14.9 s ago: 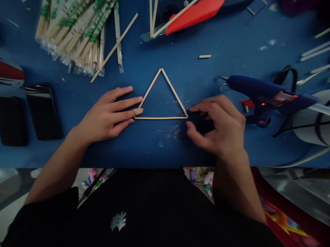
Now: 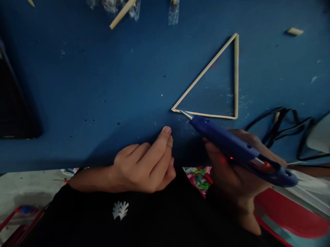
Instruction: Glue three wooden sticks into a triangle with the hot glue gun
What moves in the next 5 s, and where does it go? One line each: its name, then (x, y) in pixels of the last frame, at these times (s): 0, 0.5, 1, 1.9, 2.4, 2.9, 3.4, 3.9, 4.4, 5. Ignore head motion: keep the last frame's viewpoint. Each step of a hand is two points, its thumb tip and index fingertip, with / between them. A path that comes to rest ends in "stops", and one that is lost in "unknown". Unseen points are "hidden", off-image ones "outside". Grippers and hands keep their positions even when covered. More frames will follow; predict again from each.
blue hot glue gun: (239, 150) (234, 153) (232, 156) (248, 151) (227, 153) (240, 145) (233, 154) outside outside outside
left hand: (167, 158)/(173, 141) (168, 159)/(172, 139) (167, 157)/(172, 140) (168, 158)/(173, 138) (167, 157)/(172, 138) (168, 157)/(173, 138) (167, 157)/(173, 140) (167, 156)/(174, 140) (164, 143)/(163, 132) (160, 109)/(173, 83)
right hand: (200, 143)/(212, 139) (200, 145)/(207, 143) (195, 148)/(207, 142) (203, 142)/(220, 138) (196, 146)/(205, 141) (200, 139)/(215, 135) (200, 147)/(212, 145) (291, 83)/(297, 79) (323, 144)/(311, 129) (205, 126)/(203, 122)

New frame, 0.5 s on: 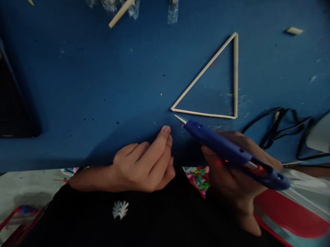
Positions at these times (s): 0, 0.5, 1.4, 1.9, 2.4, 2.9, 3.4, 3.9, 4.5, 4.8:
blue hot glue gun: (233, 152) (231, 155) (247, 150) (226, 152) (239, 144) (232, 153) outside outside stops
left hand: (167, 158)/(171, 138) (167, 157)/(171, 139) (167, 157)/(172, 138) (166, 156)/(171, 137) (167, 157)/(172, 137) (167, 156)/(173, 140) (167, 155)/(173, 140) (163, 142)/(163, 131) (160, 108)/(172, 82) (164, 111)/(209, 59)
right hand: (200, 145)/(207, 142) (194, 148)/(207, 141) (202, 141)/(219, 137) (195, 145)/(204, 140) (200, 139)/(214, 134) (199, 147)/(212, 144) (291, 83)/(297, 79) (322, 143)/(310, 128) (205, 125)/(202, 121) (190, 118)/(187, 109)

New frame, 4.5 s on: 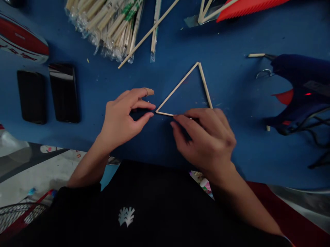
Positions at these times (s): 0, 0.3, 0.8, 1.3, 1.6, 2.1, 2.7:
left hand: (148, 111)/(153, 95) (150, 113)/(171, 82) (156, 107)/(181, 93) stops
right hand: (177, 124)/(172, 120) (167, 118)/(164, 112) (166, 115)/(163, 113) stops

